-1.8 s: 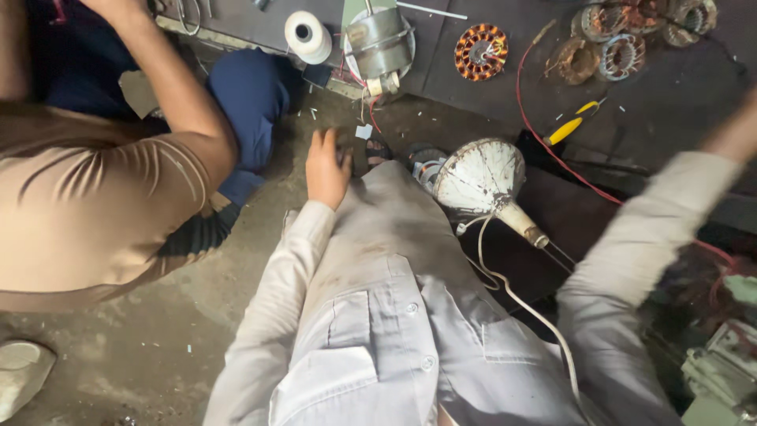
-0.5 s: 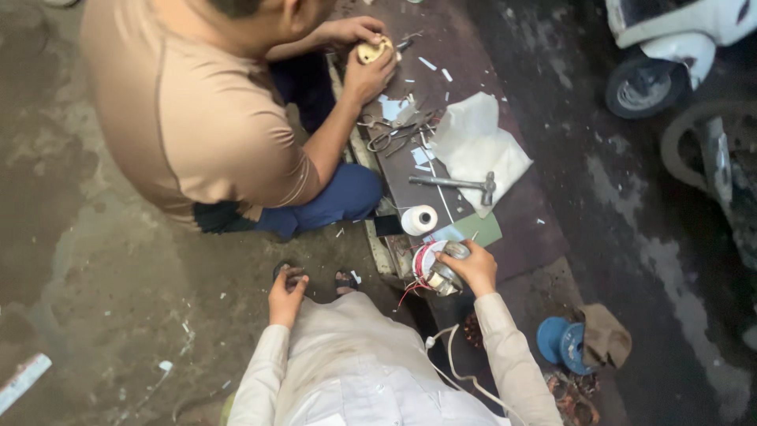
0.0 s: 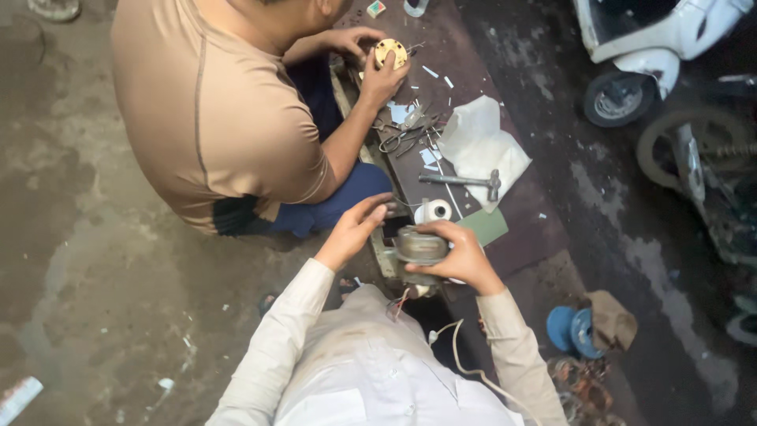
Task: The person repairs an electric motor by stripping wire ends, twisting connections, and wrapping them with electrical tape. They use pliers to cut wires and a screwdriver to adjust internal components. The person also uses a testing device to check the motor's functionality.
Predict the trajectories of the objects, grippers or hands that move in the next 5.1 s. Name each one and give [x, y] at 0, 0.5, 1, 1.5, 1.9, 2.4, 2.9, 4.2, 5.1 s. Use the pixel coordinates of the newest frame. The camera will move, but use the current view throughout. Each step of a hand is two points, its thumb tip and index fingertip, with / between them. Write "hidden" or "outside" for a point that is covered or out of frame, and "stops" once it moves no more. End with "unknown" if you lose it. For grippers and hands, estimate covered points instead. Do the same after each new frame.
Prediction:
small grey metal electric motor with wire leads: [421, 253] [215, 278] [114, 238] [99, 175] [49, 213] [46, 263] [78, 280] outside outside
left hand: [380, 212]/[387, 199] [215, 223]/[219, 215] [104, 189]/[104, 182] [125, 125]/[138, 122] [122, 172]/[151, 169] [112, 219]/[141, 211] [138, 231]/[158, 229] outside outside
right hand: [411, 269]/[419, 232] [209, 314]/[215, 254] [106, 276]/[114, 210] [63, 201]/[110, 155] [3, 227]/[83, 201] [6, 277]/[84, 249] [25, 296]/[104, 270] outside outside

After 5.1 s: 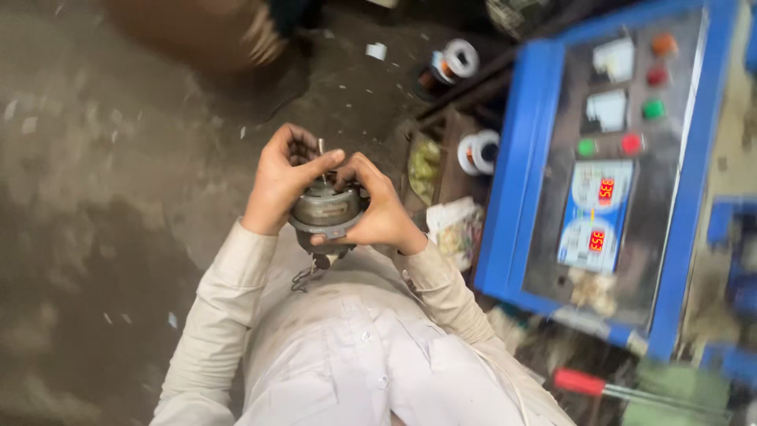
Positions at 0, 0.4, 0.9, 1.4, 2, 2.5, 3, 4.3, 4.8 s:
small grey metal electric motor with wire leads: [326, 212] [242, 316] outside outside outside outside outside outside outside
left hand: [334, 157]/[321, 143] [186, 276]/[179, 274] outside outside outside outside outside unknown
right hand: [314, 240]/[341, 190] [255, 351]/[220, 298] outside outside outside outside outside outside outside

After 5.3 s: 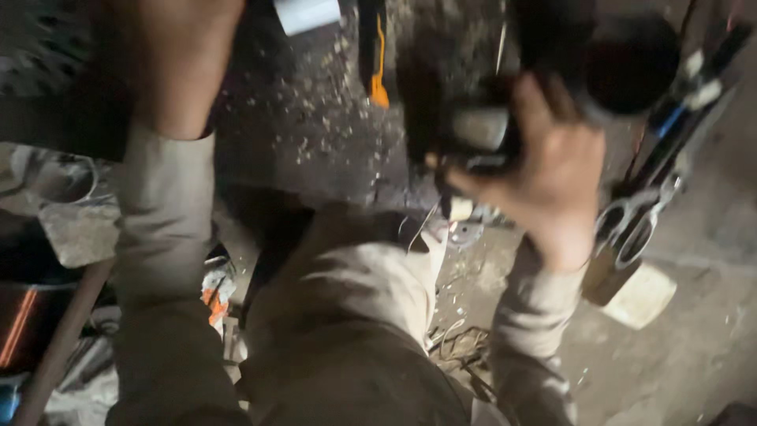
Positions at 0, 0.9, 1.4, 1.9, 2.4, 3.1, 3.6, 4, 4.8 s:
small grey metal electric motor with wire leads: [479, 140] [482, 174] stops
roll of black electrical tape: hidden [381, 339] [393, 307] [459, 316] [401, 290] [402, 292] [433, 253] [450, 214] [455, 205]
right hand: [443, 143]/[496, 82] [365, 371]/[382, 373] [383, 366]/[402, 366] [434, 323]/[453, 333] [381, 309]/[398, 306] [389, 301]/[399, 284] [427, 260]/[432, 245] [437, 214]/[446, 197] [442, 206]/[462, 193]

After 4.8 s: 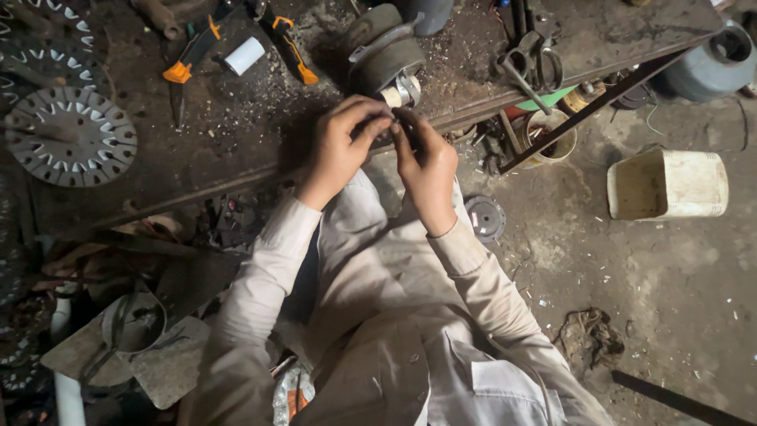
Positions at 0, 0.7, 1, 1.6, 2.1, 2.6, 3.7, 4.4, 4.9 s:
roll of black electrical tape: [405, 121] [411, 116] [402, 96] [408, 126] [385, 154] [389, 131] [416, 141] [409, 147] [411, 127]
left hand: [386, 119]/[385, 112] [387, 136]/[390, 125] [383, 138]/[380, 120] [385, 137]/[374, 117] [384, 134]/[367, 116] [383, 136]/[372, 112] [391, 141]/[395, 134] [394, 141]/[398, 128] [386, 139]/[387, 132]
right hand: [396, 126]/[403, 110] [404, 141]/[415, 125] [408, 139]/[400, 123] [416, 153]/[414, 126] [395, 180]/[388, 152] [394, 176]/[395, 138] [396, 155]/[409, 137] [393, 158]/[400, 158] [399, 152]/[409, 129]

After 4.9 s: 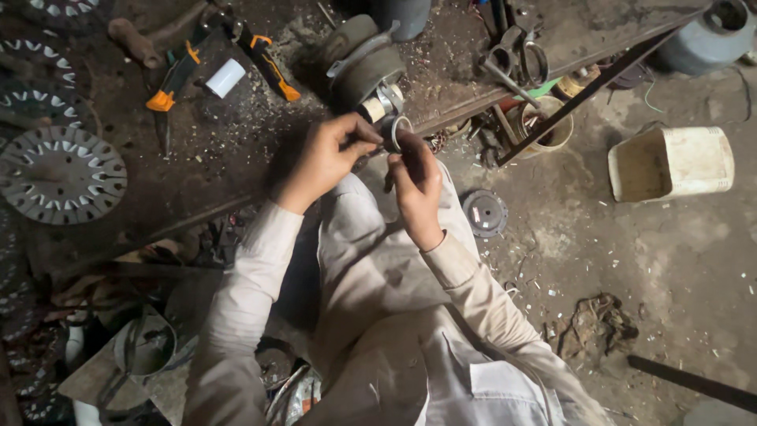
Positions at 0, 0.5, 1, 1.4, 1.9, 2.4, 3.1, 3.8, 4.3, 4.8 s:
roll of black electrical tape: [399, 134] [378, 170] [391, 161] [394, 147] [358, 152] [372, 157] [375, 161] [352, 157] [361, 163] [391, 118]
left hand: [374, 148]/[375, 141] [369, 146]/[372, 122] [379, 147]/[381, 138] [375, 152]/[379, 140] [361, 142]/[358, 120] [356, 174]/[352, 155] [363, 162]/[356, 148] [333, 148]/[321, 150] [333, 158]/[325, 152] [365, 134]/[356, 118]
right hand: [388, 160]/[397, 135] [362, 183]/[382, 162] [373, 170]/[381, 168] [377, 161]/[387, 147] [365, 199]/[361, 168] [371, 205]/[372, 160] [371, 170]/[374, 147] [345, 167]/[352, 158] [358, 173]/[373, 149] [402, 117]/[409, 96]

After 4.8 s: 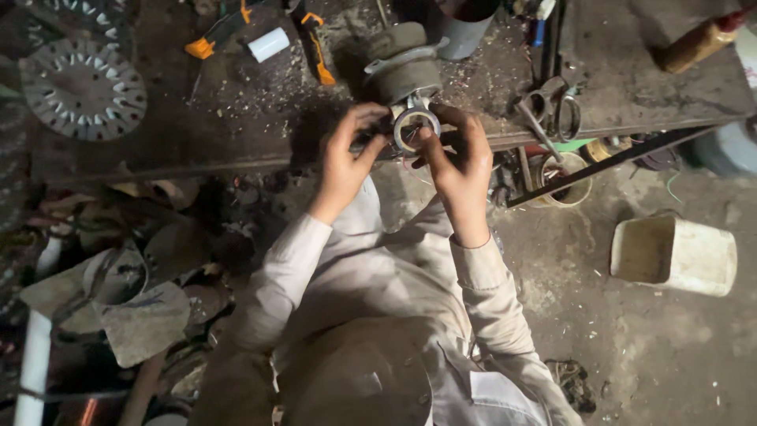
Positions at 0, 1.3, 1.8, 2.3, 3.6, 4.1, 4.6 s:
roll of black electrical tape: [415, 129] [406, 163] [418, 161] [421, 159] [411, 170] [416, 160] [412, 164]
left hand: [386, 137]/[382, 119] [395, 140]/[401, 134] [408, 152]/[413, 138] [409, 145]/[411, 134] [402, 154]/[417, 142] [405, 152]/[408, 139] [398, 154]/[403, 147]
right hand: [425, 131]/[438, 113] [383, 182]/[407, 168] [399, 172]/[417, 162] [405, 169]/[422, 161] [393, 183]/[408, 171] [400, 168]/[411, 157] [430, 174]/[443, 164]

